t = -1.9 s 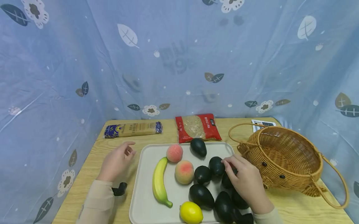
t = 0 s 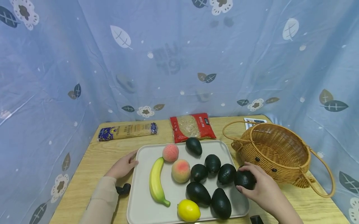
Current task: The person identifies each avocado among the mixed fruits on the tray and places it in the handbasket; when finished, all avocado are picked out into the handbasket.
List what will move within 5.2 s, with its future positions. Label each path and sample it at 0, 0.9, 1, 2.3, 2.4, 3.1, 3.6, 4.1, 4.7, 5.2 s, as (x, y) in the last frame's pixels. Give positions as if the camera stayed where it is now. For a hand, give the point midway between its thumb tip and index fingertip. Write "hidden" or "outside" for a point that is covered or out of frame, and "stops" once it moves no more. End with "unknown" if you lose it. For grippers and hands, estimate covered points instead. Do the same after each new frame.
dark green avocado: (245, 180) (279, 151) (278, 151) (285, 164) stops
dark green avocado: (227, 174) (227, 174) (227, 174) (227, 174) (227, 174) (225, 176) (229, 176) (233, 167) (271, 146) (275, 148)
right hand: (239, 181) (276, 147) (275, 148) (234, 162) (230, 164) (222, 176) (224, 176) (229, 169) (269, 146) (278, 145)

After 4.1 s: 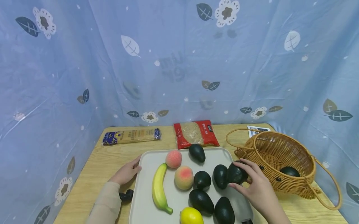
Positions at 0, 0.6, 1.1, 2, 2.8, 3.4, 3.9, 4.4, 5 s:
dark green avocado: (237, 174) (275, 154) (279, 155) (269, 158) (269, 158) (269, 158) (269, 158) (269, 158) hidden
dark green avocado: (224, 212) (224, 212) (224, 212) (224, 212) (224, 212) (223, 212) (227, 200) (255, 168) (275, 149)
right hand: (233, 175) (273, 154) (282, 153) (248, 175) (225, 214) (222, 214) (224, 204) (255, 171) (274, 150)

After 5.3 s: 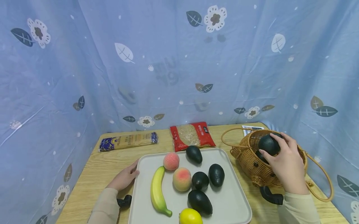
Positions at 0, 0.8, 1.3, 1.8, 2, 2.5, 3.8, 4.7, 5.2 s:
dark green avocado: (270, 145) (261, 150) (268, 153) stops
dark green avocado: (217, 175) (217, 175) (217, 175) (217, 175) (216, 175) (215, 175) (244, 151) (263, 151) (262, 155)
right hand: (270, 144) (261, 146) (229, 157) (215, 168) (213, 169) (211, 175) (241, 147) (272, 144) (255, 146)

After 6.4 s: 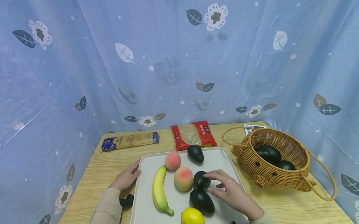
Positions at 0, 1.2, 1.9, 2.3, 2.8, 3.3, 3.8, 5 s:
dark green avocado: (202, 180) (205, 180) (209, 177) (215, 169) (239, 151) (272, 145) (276, 148) (275, 153)
right hand: (206, 185) (203, 188) (206, 178) (213, 170) (238, 151) (272, 142) (280, 143) (220, 166)

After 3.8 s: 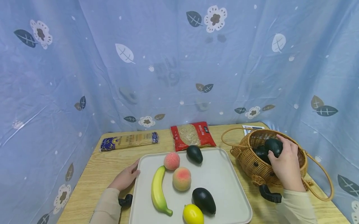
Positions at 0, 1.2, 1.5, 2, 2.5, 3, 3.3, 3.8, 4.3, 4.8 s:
dark green avocado: (204, 200) (204, 200) (204, 200) (204, 200) (203, 200) (211, 190) (218, 178) (243, 156) (267, 146) (272, 154)
right hand: (278, 144) (219, 166) (207, 177) (200, 196) (198, 199) (206, 189) (215, 177) (242, 156) (269, 144) (280, 144)

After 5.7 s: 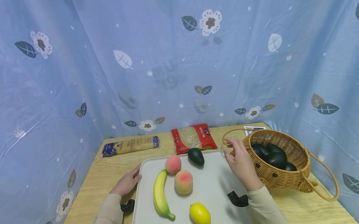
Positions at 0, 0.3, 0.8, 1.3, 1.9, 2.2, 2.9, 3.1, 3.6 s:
dark green avocado: (196, 157) (196, 157) (196, 157) (194, 155) (194, 155) (200, 150) (225, 142) (238, 140) (268, 140)
right hand: (226, 145) (212, 144) (195, 146) (190, 158) (191, 157) (195, 152) (220, 142) (233, 140) (265, 136)

